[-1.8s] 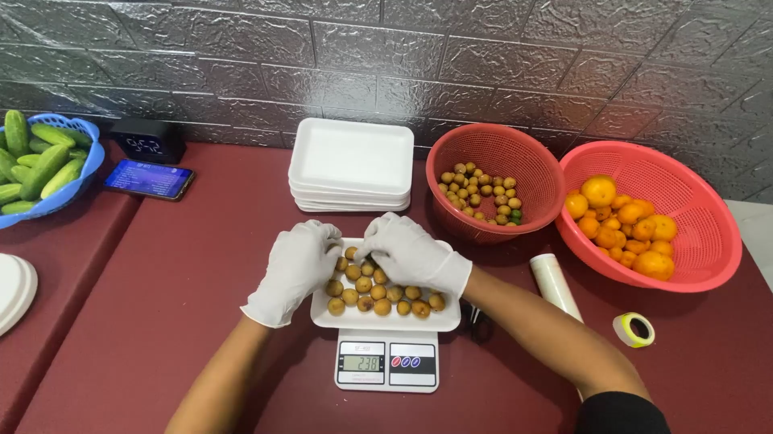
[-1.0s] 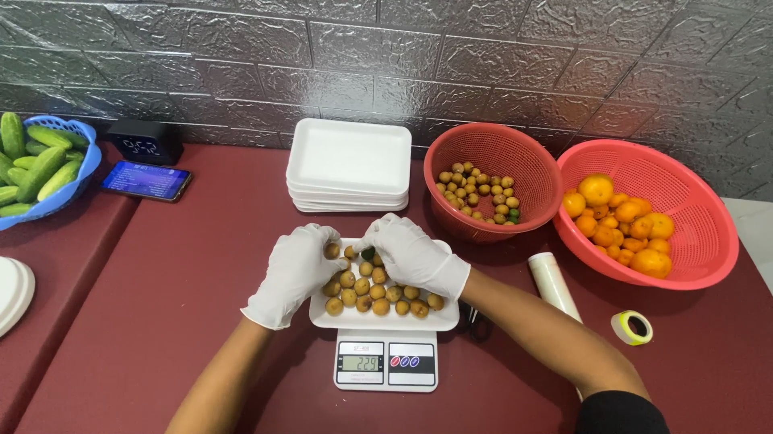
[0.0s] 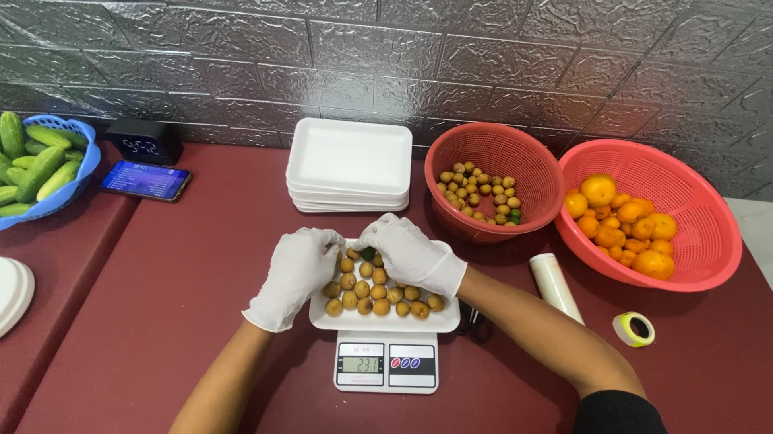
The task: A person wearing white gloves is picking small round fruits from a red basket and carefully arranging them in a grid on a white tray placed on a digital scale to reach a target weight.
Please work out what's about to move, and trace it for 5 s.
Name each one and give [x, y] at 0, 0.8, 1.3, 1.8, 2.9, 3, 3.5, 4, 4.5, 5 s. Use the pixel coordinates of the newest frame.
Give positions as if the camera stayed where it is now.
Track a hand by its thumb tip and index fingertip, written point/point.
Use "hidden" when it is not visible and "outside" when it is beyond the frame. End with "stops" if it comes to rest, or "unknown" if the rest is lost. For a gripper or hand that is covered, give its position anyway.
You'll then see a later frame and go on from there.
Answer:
left hand: [332, 251]/[337, 247] [347, 241]/[351, 235] [392, 229]/[395, 224] [462, 188]/[468, 175] [465, 177]/[460, 154] [463, 177]/[458, 153] [468, 178]/[458, 162] [463, 175]/[462, 155] [470, 161]/[473, 142] [462, 171]/[465, 147]
right hand: [375, 250]/[354, 254] [393, 236]/[366, 236] [445, 221]/[412, 219] [509, 183]/[484, 170] [495, 190]/[475, 162] [495, 194]/[475, 163] [491, 193]/[472, 174] [496, 186]/[473, 165] [492, 164]/[479, 153] [478, 169]/[471, 156]

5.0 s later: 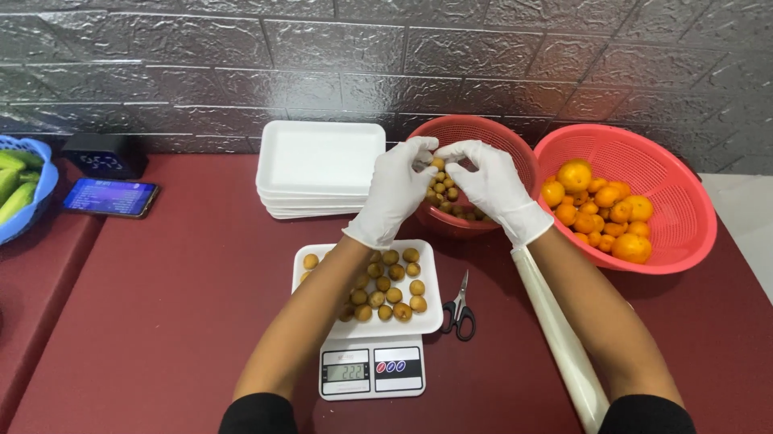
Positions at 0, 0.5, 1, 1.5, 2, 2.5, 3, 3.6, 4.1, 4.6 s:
small round tan fruit: [438, 163] [396, 209] [383, 251] [402, 279] [402, 284] stops
left hand: [434, 169]/[435, 144] [390, 216]/[392, 185] [374, 260]/[376, 236] [394, 288]/[399, 267] [394, 293]/[399, 271] [385, 289]/[390, 271] [383, 289]/[390, 266] [367, 270]/[370, 244] [366, 272]/[367, 250] [384, 265]/[385, 240]
right hand: [449, 167]/[441, 154] [406, 211]/[396, 195] [395, 251]/[382, 239] [411, 280]/[405, 272] [412, 283]/[406, 275] [406, 282]/[389, 278] [409, 282]/[389, 281] [418, 274]/[400, 267] [411, 279]/[396, 275] [418, 274]/[405, 268]

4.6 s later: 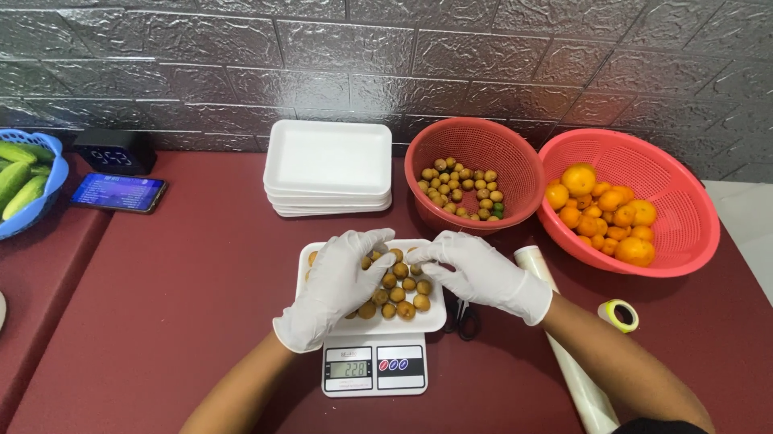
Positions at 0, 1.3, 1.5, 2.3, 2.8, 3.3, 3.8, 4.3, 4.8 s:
left hand: [389, 260]/[391, 236] [469, 188]/[465, 187] [466, 191]/[464, 182] [463, 196]/[463, 193] [463, 194]/[463, 191] [465, 196]/[464, 190] [464, 198]/[465, 193] [477, 189]/[470, 182] [475, 164]/[477, 165]
right hand: [423, 270]/[410, 264] [481, 189]/[481, 187] [477, 195]/[481, 198] [480, 206]/[486, 211] [476, 205]/[485, 211] [480, 205]/[489, 210] [481, 206]/[487, 210] [479, 196]/[478, 193] [480, 177]/[481, 159]

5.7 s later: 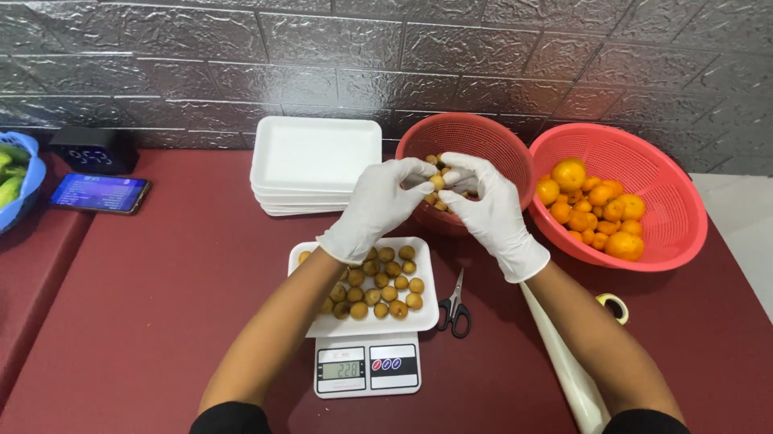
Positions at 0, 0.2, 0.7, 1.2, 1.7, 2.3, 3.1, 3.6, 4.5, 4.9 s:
small round tan fruit: [437, 182] [409, 189] [366, 238] [369, 275] [370, 280] stops
left hand: [433, 188]/[437, 173] [406, 196]/[407, 179] [363, 244]/[364, 229] [363, 283]/[360, 269] [362, 291]/[361, 278] [359, 285]/[357, 279] [351, 281]/[350, 279] [358, 278]/[354, 273] [447, 184]/[451, 166] [450, 181]/[447, 169]
right hand: [439, 194]/[449, 154] [420, 202]/[422, 169] [387, 236]/[368, 213] [383, 263]/[369, 262] [376, 268]/[368, 273] [376, 264]/[361, 263] [377, 272]/[356, 263] [377, 272]/[357, 260] [473, 170]/[468, 147] [465, 182]/[461, 166]

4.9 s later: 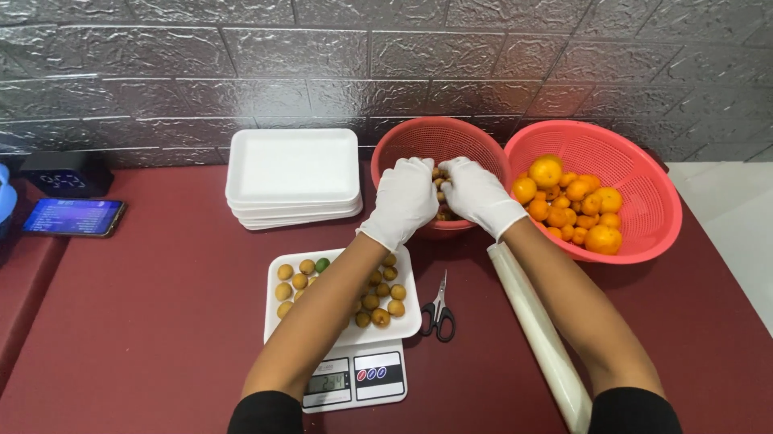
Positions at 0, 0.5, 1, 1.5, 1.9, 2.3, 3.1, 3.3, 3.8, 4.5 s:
small round tan fruit: hidden hidden hidden hidden hidden hidden [445, 173] [443, 167] [410, 185] [349, 258]
left hand: [428, 186]/[424, 174] [433, 206]/[425, 202] [435, 211]/[424, 200] [436, 214]/[423, 199] [434, 206]/[426, 203] [437, 201]/[430, 203] [438, 180]/[446, 172] [437, 172]/[441, 160] [406, 191]/[405, 178] [343, 269]/[343, 253]
right hand: [443, 185]/[439, 169] [440, 206]/[441, 202] [450, 211]/[444, 210] [450, 209]/[448, 212] [444, 211]/[449, 209] [441, 208]/[447, 205] [446, 181]/[446, 165] [444, 179]/[447, 160] [414, 197]/[414, 176] [353, 270]/[347, 251]

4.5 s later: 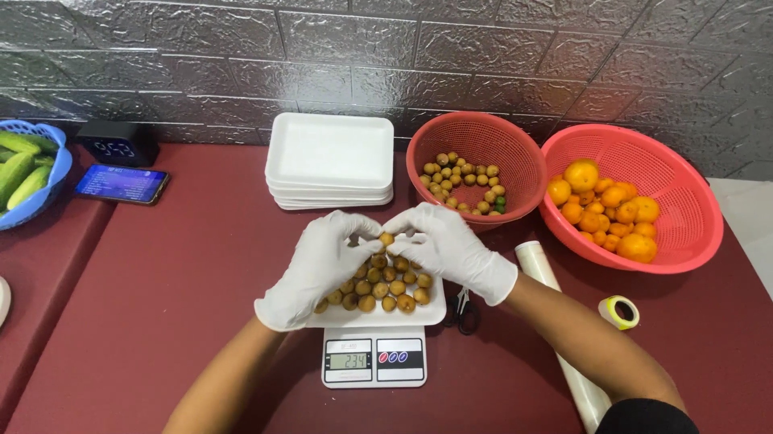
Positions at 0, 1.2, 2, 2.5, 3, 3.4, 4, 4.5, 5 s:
small round tan fruit: [386, 239] [332, 313] [333, 313] [334, 313] [333, 314] hidden hidden hidden hidden
left hand: [379, 249]/[380, 233] [324, 323]/[324, 314] [325, 321]/[323, 313] [327, 319]/[325, 309] [330, 305]/[335, 295] [368, 274]/[372, 271] [445, 204]/[446, 205] [471, 188]/[471, 186] [466, 194]/[464, 192]
right hand: [388, 251]/[384, 231] [339, 315]/[328, 306] [343, 309]/[332, 301] [345, 307]/[333, 299] [354, 293]/[342, 287] [394, 260]/[383, 251] [472, 184]/[470, 173] [477, 179]/[474, 178] [476, 200]/[477, 201]

